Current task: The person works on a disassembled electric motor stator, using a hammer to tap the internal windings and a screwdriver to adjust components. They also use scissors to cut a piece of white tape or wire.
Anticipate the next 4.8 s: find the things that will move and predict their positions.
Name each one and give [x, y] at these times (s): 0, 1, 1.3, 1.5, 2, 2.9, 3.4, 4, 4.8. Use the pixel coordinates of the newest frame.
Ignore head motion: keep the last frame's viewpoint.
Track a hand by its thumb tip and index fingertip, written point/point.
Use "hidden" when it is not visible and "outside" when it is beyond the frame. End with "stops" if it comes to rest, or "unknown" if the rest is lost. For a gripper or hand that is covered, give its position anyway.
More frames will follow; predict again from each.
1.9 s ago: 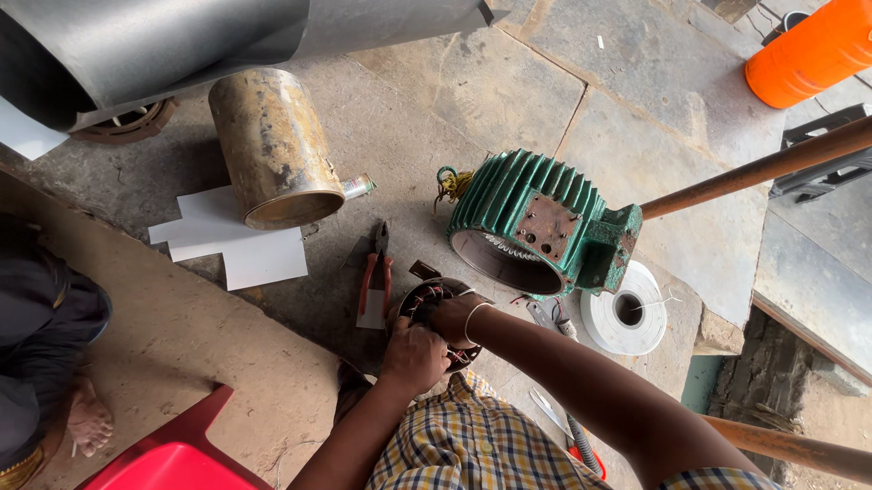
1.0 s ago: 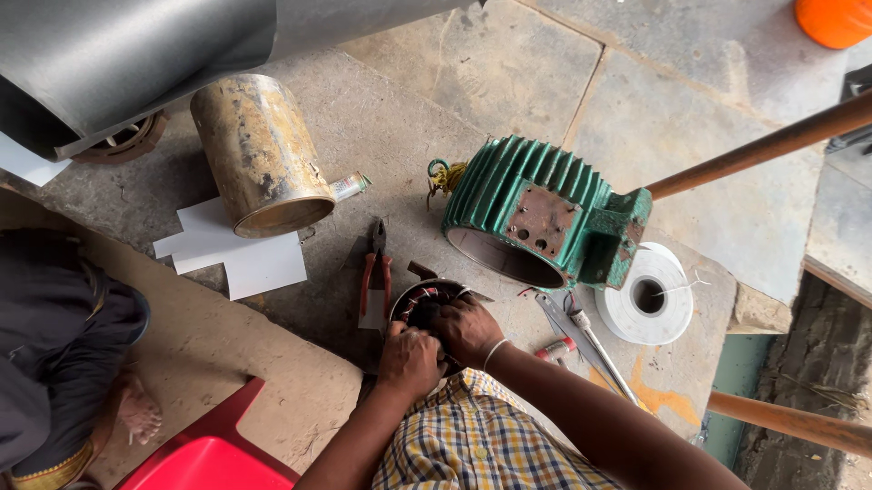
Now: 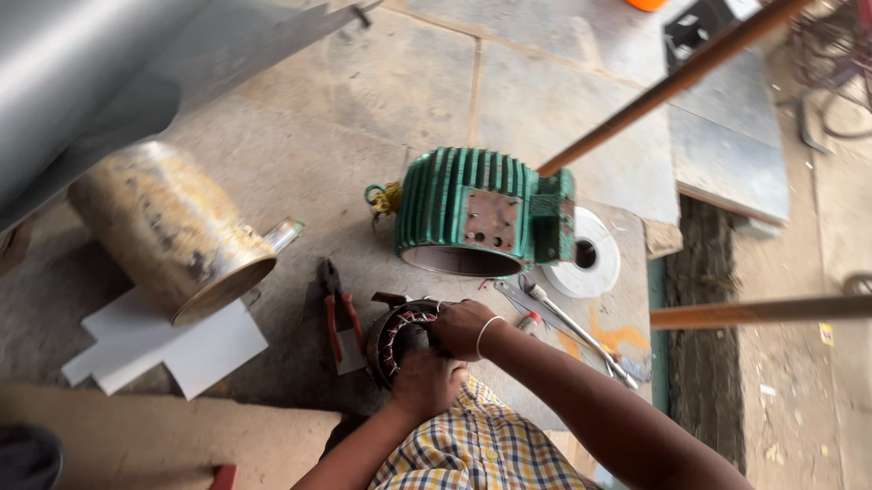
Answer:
length of white binding cord: [436, 329] [530, 442] outside outside [426, 417] [422, 424] [432, 397] [428, 415] [434, 405]
left hand: [460, 373]/[460, 373] [419, 371]/[409, 373] [411, 402]/[405, 401] [401, 426]/[397, 415] [417, 424]/[407, 406] [415, 405]/[397, 399] [413, 407]/[398, 401] [410, 410]/[396, 407] [411, 409]/[395, 408]
right hand: [450, 342]/[450, 342] outside outside outside [439, 437]/[445, 430] [449, 435]/[454, 443] [438, 413]/[442, 411] [448, 403]/[452, 413] [450, 406]/[456, 405]

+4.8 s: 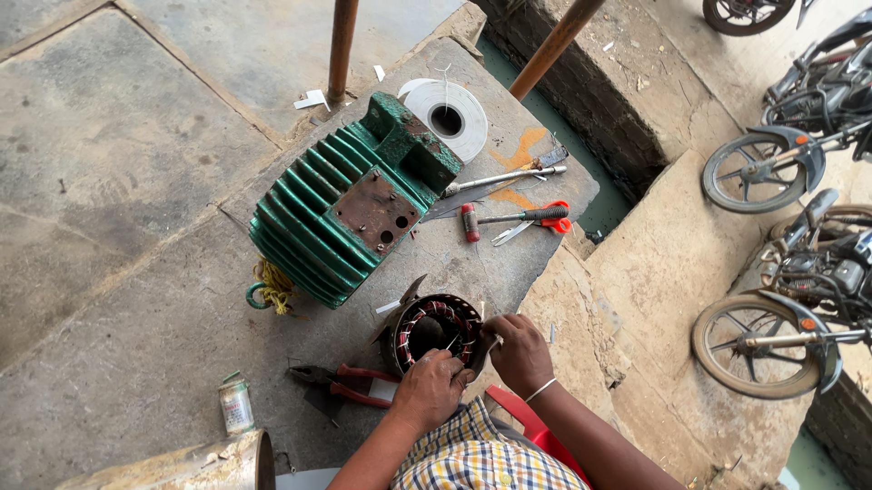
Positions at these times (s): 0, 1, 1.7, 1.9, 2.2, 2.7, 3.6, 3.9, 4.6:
small red-headed mallet: [512, 216] [512, 216] [512, 216] [512, 216] [512, 216] [512, 216] [492, 209] [494, 222] [481, 270]
length of white binding cord: [477, 348] hidden [456, 294] [462, 301] [329, 407] [419, 311] [369, 329] stops
left hand: [470, 372]/[458, 381] [482, 285]/[481, 266] [416, 323]/[415, 314] [374, 325]/[381, 331] outside [399, 324]/[400, 327] [427, 314]/[412, 330] [423, 313]/[412, 334] [412, 316]/[410, 331]
right hand: [485, 335]/[488, 329] [469, 304]/[453, 304] [466, 307]/[458, 312] [467, 308]/[459, 313] [468, 317]/[456, 319] [476, 314]/[463, 314] [494, 219]/[490, 204] [492, 231]/[494, 232] [496, 272]/[468, 271]

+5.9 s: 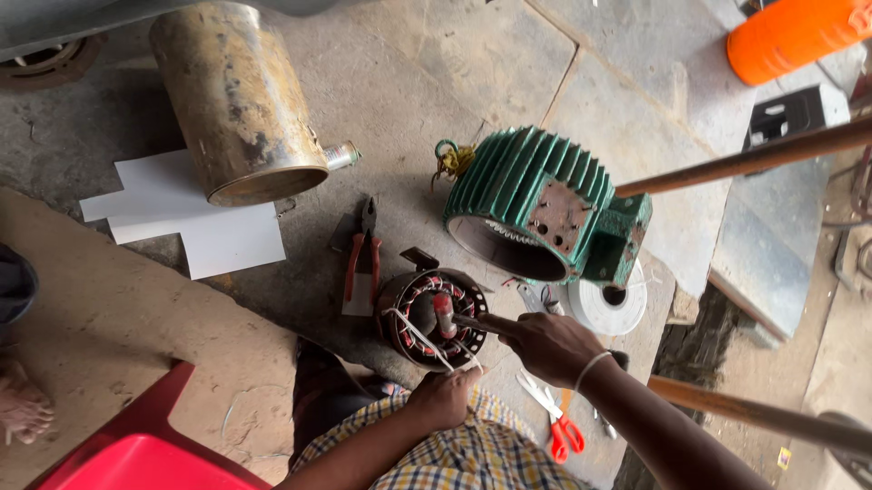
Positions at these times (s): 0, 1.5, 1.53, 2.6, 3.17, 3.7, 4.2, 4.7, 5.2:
small red-headed mallet: [507, 328] [501, 312] [499, 318] [489, 354] [482, 377] [464, 392] [457, 410] [433, 403] [459, 385]
length of white binding cord: [425, 342] [424, 341] [422, 341] [406, 360] [399, 355] [388, 378] [384, 387] [381, 389] [398, 389]
left hand: [455, 394]/[482, 363] [456, 386]/[484, 353] [457, 385]/[484, 353] [449, 390]/[473, 364] [445, 393]/[474, 363] [421, 422]/[454, 393] [415, 433]/[450, 400] [413, 447]/[456, 408] [421, 434]/[467, 403]
right hand: [499, 336]/[478, 315] [498, 330]/[479, 307] [497, 333]/[478, 310] [477, 374]/[474, 340] [473, 391]/[470, 351] [438, 418]/[458, 382] [437, 421]/[456, 397] [406, 417]/[431, 389] [445, 407]/[465, 380]

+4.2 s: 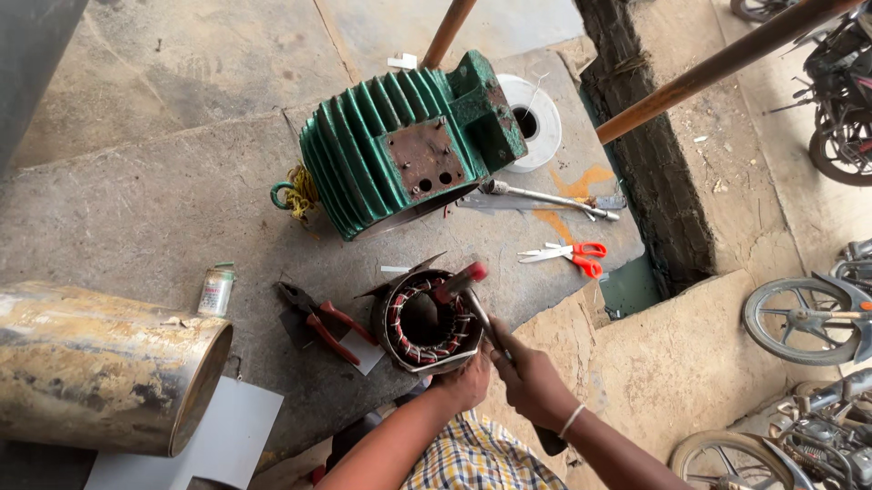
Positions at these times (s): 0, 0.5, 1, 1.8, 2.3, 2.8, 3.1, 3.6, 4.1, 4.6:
small red-headed mallet: [499, 347] [479, 363] [486, 340] [442, 238] [417, 237] [418, 234] [434, 229] [430, 242] [425, 243] [432, 243]
length of white binding cord: [440, 362] [439, 369] [450, 358] [425, 324] [420, 321] [422, 316] stops
left hand: [490, 363]/[488, 320] [497, 375]/[497, 324] [494, 366]/[501, 315] [471, 302]/[456, 284] [467, 307]/[450, 274] [480, 310]/[454, 277] [468, 307]/[450, 276] stops
right hand: [494, 358]/[489, 326] [473, 381]/[469, 341] [489, 353]/[483, 320] [448, 236]/[428, 235] [415, 223]/[395, 246] [426, 219]/[402, 238] [438, 214]/[414, 234] [434, 245]/[427, 236] stops

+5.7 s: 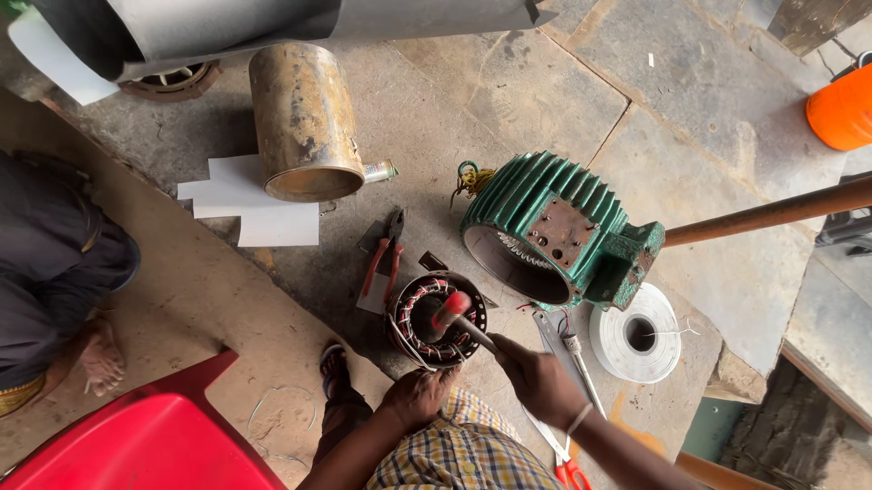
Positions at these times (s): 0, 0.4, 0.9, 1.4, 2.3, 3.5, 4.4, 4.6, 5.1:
small red-headed mallet: [496, 351] [497, 377] [510, 365] [500, 347] [535, 405] stops
length of white binding cord: [411, 350] [406, 348] [408, 347] [408, 346] [459, 363] [419, 335] [454, 362] stops
left hand: [447, 382]/[465, 353] [444, 385]/[466, 352] [449, 377]/[458, 348] [439, 384]/[457, 355] [459, 326]/[436, 331] [457, 367]/[464, 365] [458, 350]/[462, 343] [458, 359]/[461, 357] [454, 359]/[449, 356]
right hand: [498, 362]/[490, 342] [491, 386]/[481, 356] [504, 371]/[499, 343] [494, 350]/[483, 330] [474, 380]/[478, 359] [492, 385]/[504, 373] [479, 441]/[486, 433] [482, 442]/[487, 438] [482, 399]/[485, 396]

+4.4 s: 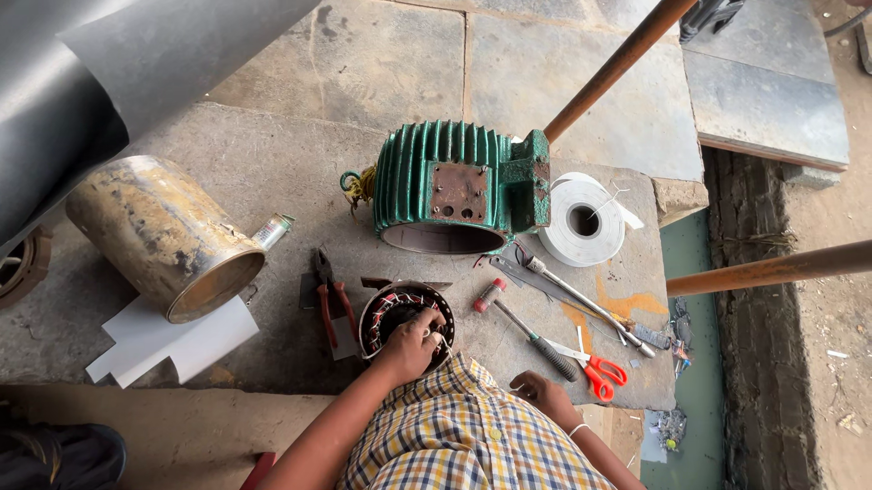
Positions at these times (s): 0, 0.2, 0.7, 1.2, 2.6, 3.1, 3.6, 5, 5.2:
length of white binding cord: [443, 343] [442, 342] [439, 346] [442, 345] [446, 345] [438, 333] [418, 309] [523, 345] [531, 343]
left hand: [439, 333]/[439, 324] [442, 341]/[444, 337] [439, 343]/[435, 343] [438, 339]/[439, 337] [438, 349]/[443, 335] [437, 330]/[437, 327] [416, 259]/[419, 241] [438, 330]/[431, 330] [435, 334]/[433, 322]
right hand: [504, 391]/[506, 380] [506, 390]/[509, 383] [483, 358]/[485, 354] [453, 357]/[453, 343] [463, 355]/[463, 339] [442, 349]/[446, 331] [452, 325]/[451, 325] [453, 339]/[453, 332] [453, 331]/[452, 324]

